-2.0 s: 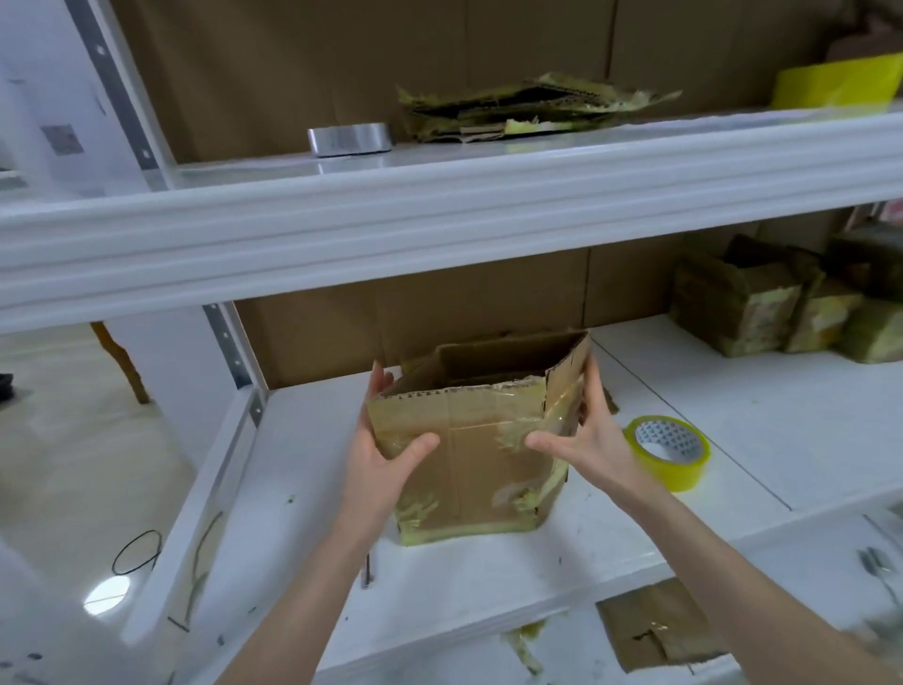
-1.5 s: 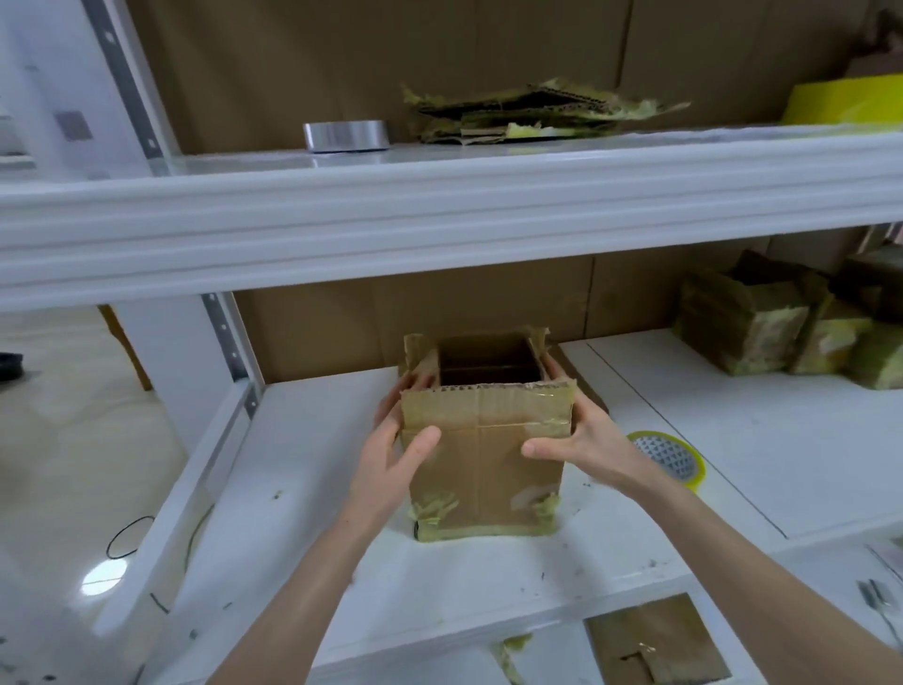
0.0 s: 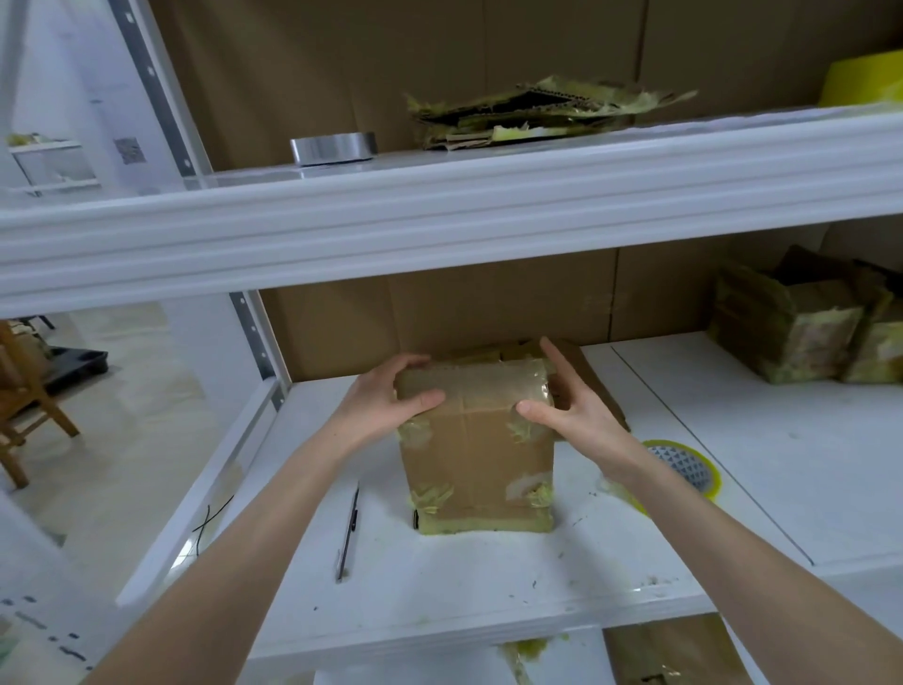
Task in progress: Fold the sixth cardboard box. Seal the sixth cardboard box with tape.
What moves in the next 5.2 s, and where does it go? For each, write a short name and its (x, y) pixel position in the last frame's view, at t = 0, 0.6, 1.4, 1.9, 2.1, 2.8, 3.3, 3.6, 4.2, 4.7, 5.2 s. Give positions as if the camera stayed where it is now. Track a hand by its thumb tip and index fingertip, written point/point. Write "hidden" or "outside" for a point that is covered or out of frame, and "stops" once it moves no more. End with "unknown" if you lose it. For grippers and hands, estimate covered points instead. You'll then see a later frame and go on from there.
small brown cardboard box: (477, 445) (481, 444) (489, 449) (491, 448) (486, 452) (486, 456) (486, 456) (486, 456) (486, 456) (491, 456) (496, 447)
yellow tape roll: (677, 475) (677, 475) (666, 487) (569, 331) (507, 350) (502, 357) (470, 351) (476, 353) (467, 358) (472, 352) (583, 353)
left hand: (449, 390)/(429, 355) (481, 389)/(475, 354) (482, 414)/(472, 365) (478, 418)/(470, 375) (482, 423)/(465, 374) (450, 323)/(449, 340) (393, 361)/(395, 382) (371, 376)/(376, 391) (394, 412)/(385, 411) (460, 418)/(435, 370) (464, 415)/(459, 370)
right hand: (512, 400)/(539, 334) (516, 385)/(502, 360) (633, 474)/(651, 452) (564, 270)/(552, 274) (471, 294)/(472, 301) (446, 300)/(467, 312) (459, 336)/(465, 303) (445, 335)/(446, 294) (433, 343)/(443, 312) (478, 349)/(493, 313) (548, 334)/(543, 297)

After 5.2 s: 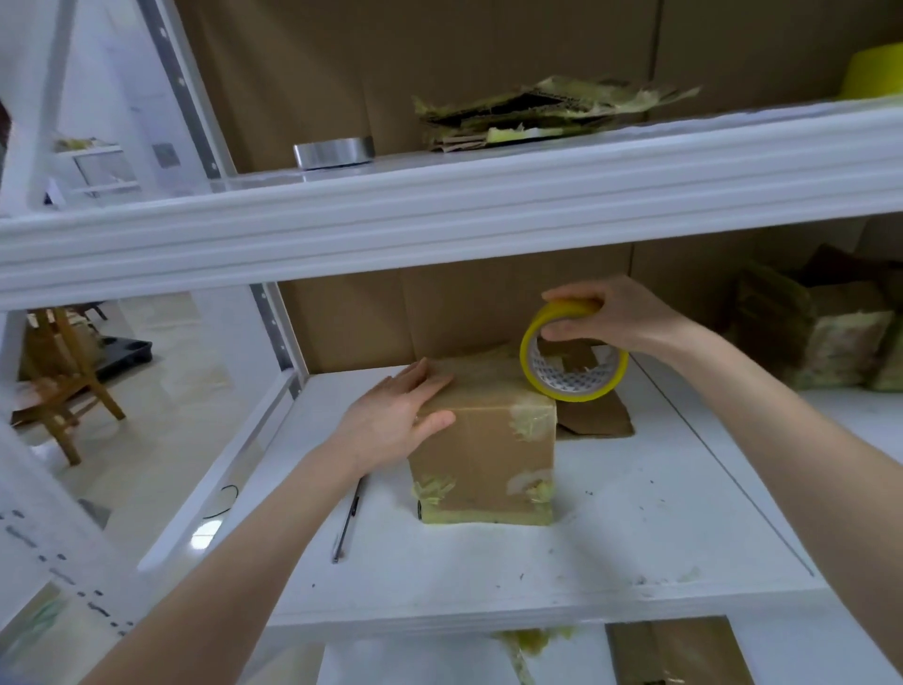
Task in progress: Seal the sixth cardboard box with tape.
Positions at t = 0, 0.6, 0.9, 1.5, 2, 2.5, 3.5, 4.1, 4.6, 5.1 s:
small brown cardboard box: (484, 441) (489, 442) (487, 438) (479, 434) (468, 426) (457, 428) (465, 422) stops
yellow tape roll: (573, 352) (575, 343) (629, 386) (604, 420) (607, 442) (605, 454) (594, 465) (609, 472) (628, 461) (639, 456)
slim metal utility knife: (348, 518) (348, 518) (348, 518) (348, 518) hidden hidden (365, 491) (571, 415) (600, 424) (601, 401)
left hand: (456, 409)/(455, 365) (507, 411)/(488, 348) (499, 409)/(495, 355) (547, 407)/(537, 355) (525, 406)/(525, 363) (525, 412)/(521, 363) (344, 508)/(345, 508) (522, 413)/(532, 401) (523, 417)/(544, 382) (522, 422)/(540, 388)
right hand: (537, 332)/(536, 295) (582, 339)/(586, 302) (618, 356)/(612, 337) (609, 369)/(595, 368) (583, 401)/(578, 394) (576, 412)/(576, 401) (564, 422)/(563, 412) (580, 409)/(575, 413) (594, 394)/(585, 403) (603, 392)/(593, 398)

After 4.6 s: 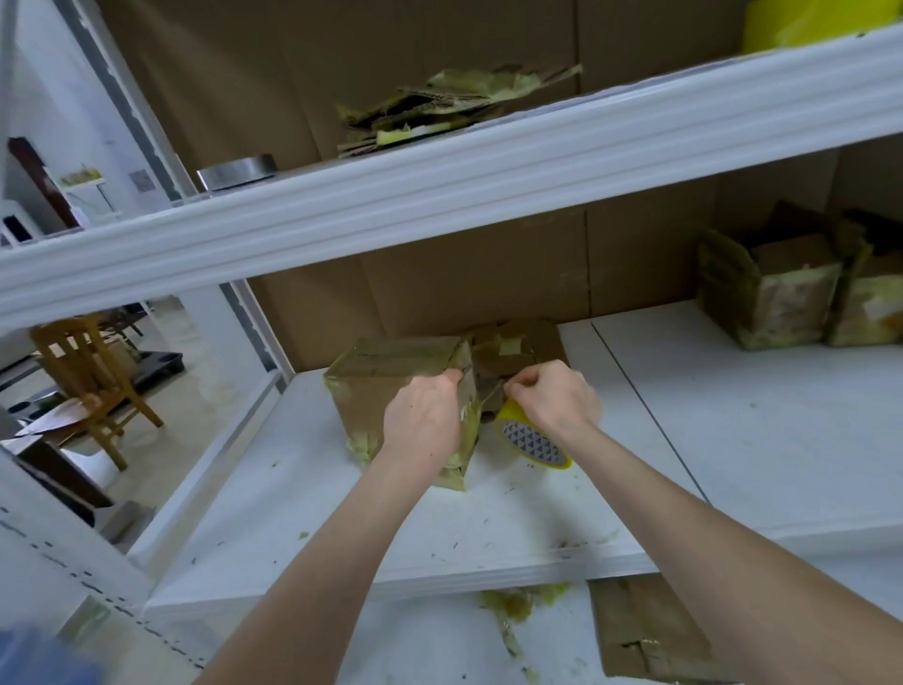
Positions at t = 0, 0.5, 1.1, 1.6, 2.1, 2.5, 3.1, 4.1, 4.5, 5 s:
yellow tape roll: (535, 434) (545, 428) (540, 423) (551, 421) (570, 439) (593, 444) (596, 427) (597, 439) stops
slim metal utility knife: (477, 401) (484, 380) hidden hidden (513, 440) (539, 482) stops
left hand: (435, 399)/(460, 365) (436, 404)/(456, 371) (439, 396)/(463, 376) (437, 432)/(457, 416) (496, 469)/(507, 432) (555, 394)/(556, 377) (553, 383)/(542, 390) (364, 364)/(367, 362) (426, 362)/(428, 341) (392, 369)/(392, 361)
right hand: (511, 373)/(507, 381) (521, 371)/(516, 377) (515, 366)/(508, 370) (530, 366)/(521, 374) (550, 383)/(551, 391) (574, 387)/(575, 393) (576, 396)/(578, 395) (421, 357)/(459, 335) (437, 349)/(438, 340) (434, 348)/(442, 331)

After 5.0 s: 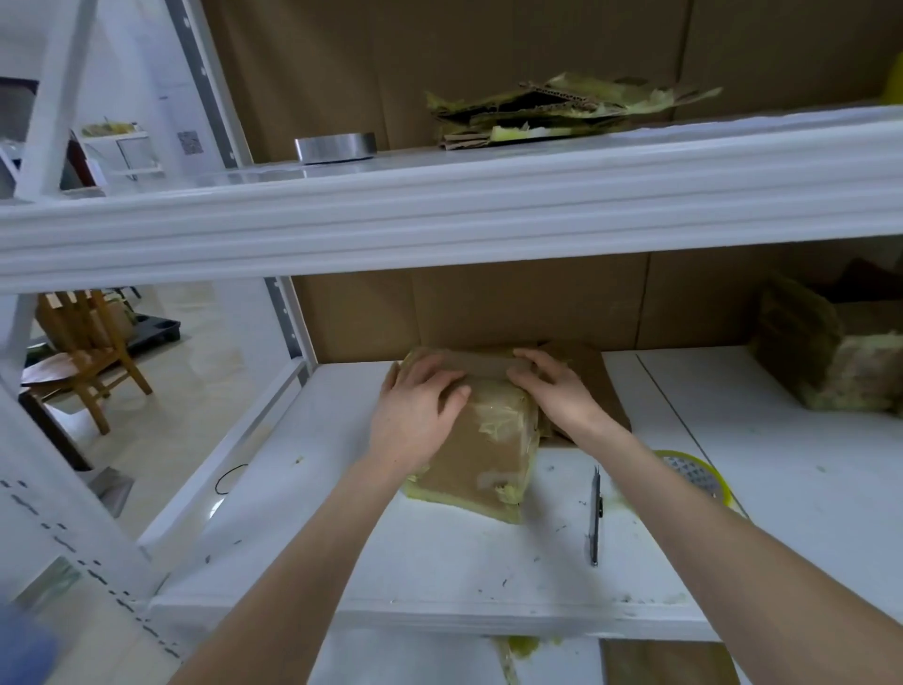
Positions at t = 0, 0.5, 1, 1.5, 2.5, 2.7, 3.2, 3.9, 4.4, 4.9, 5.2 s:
small brown cardboard box: (470, 434) (485, 451) (463, 436) (471, 437) (459, 442) stops
yellow tape roll: (691, 483) (691, 483) (691, 483) (691, 483) (674, 465) (679, 456) (640, 480) (574, 447) (562, 442) (554, 429) (530, 427)
left hand: (465, 383)/(457, 373) (503, 446)/(460, 377) (451, 430)/(444, 384) (459, 435)/(461, 390) (603, 428)/(588, 374) (620, 416)/(586, 384) (509, 391)/(516, 405) (369, 393)/(379, 400) (345, 410)/(353, 412) (364, 407)/(371, 409) (382, 401)/(388, 405)
right hand: (507, 366)/(510, 348) (497, 439)/(500, 384) (466, 425)/(473, 377) (503, 419)/(503, 379) (666, 457)/(656, 447) (666, 449)/(658, 451) (622, 467)/(628, 470) (544, 413)/(566, 431) (535, 401)/(556, 412) (534, 392)/(553, 398) (517, 395)/(536, 405)

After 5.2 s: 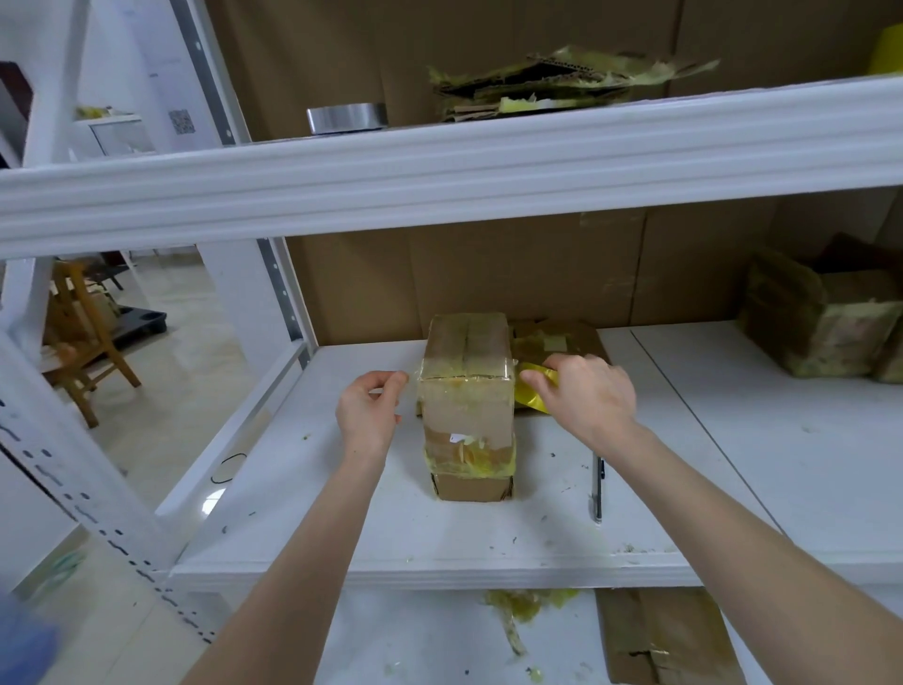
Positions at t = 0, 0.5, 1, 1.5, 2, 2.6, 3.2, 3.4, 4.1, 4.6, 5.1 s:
yellow tape roll: (539, 390) (527, 394) (543, 413) (544, 423) (541, 453) (541, 453) (540, 458) (566, 435) (601, 404) (610, 430) (607, 433)
slim metal utility knife: (597, 486) (597, 486) (597, 486) (597, 486) (600, 478) (569, 366) (510, 372) (493, 369) (497, 367) (541, 388) (551, 406)
left hand: (395, 370)/(400, 374) (383, 388)/(384, 387) (493, 389)/(488, 365) (489, 389)/(489, 365) (496, 389)/(495, 370) (523, 368)/(509, 358) (504, 364)/(496, 384) (492, 360)/(480, 371) (497, 362)/(484, 376) (516, 406)/(510, 412) (507, 436)/(531, 385)
right hand: (526, 361)/(543, 371) (510, 367)/(531, 380) (527, 402)/(530, 409) (533, 397)/(531, 401) (580, 471)/(621, 481) (563, 377)/(571, 392) (522, 456)/(550, 472) (560, 414)/(573, 432) (584, 381)/(575, 370) (583, 376)/(584, 387) (584, 379)/(583, 392)

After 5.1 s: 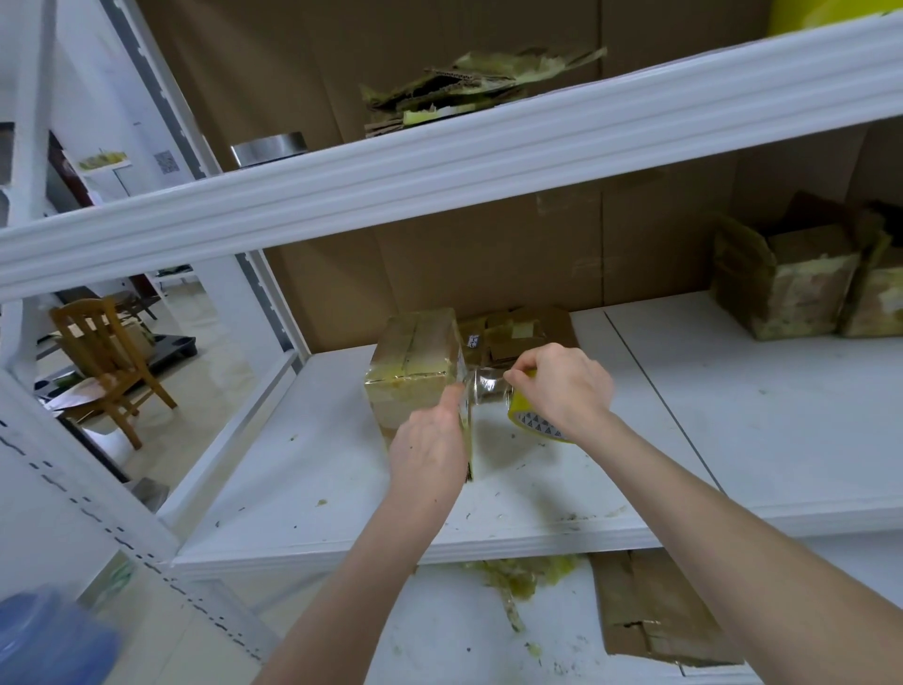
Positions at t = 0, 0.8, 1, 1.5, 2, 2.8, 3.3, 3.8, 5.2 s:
yellow tape roll: (538, 410) (536, 415) (537, 419) (564, 426) (611, 418) (611, 412) (614, 415) (595, 420) (557, 433)
slim metal utility knife: (466, 388) (464, 392) (464, 395) (481, 410) (512, 450) stops
left hand: (435, 419)/(458, 372) (440, 417)/(459, 382) (442, 419)/(459, 386) (462, 431)/(474, 405) (530, 396)/(530, 382) (571, 369)/(573, 380) (538, 364)/(533, 394) (482, 389)/(497, 386) (378, 376)/(363, 352)
right hand: (509, 361)/(514, 374) (501, 362)/(503, 374) (499, 366)/(502, 380) (534, 369)/(539, 382) (589, 369)/(591, 379) (600, 383)/(606, 352) (604, 399)/(599, 381) (570, 429)/(556, 423) (412, 377)/(451, 343)

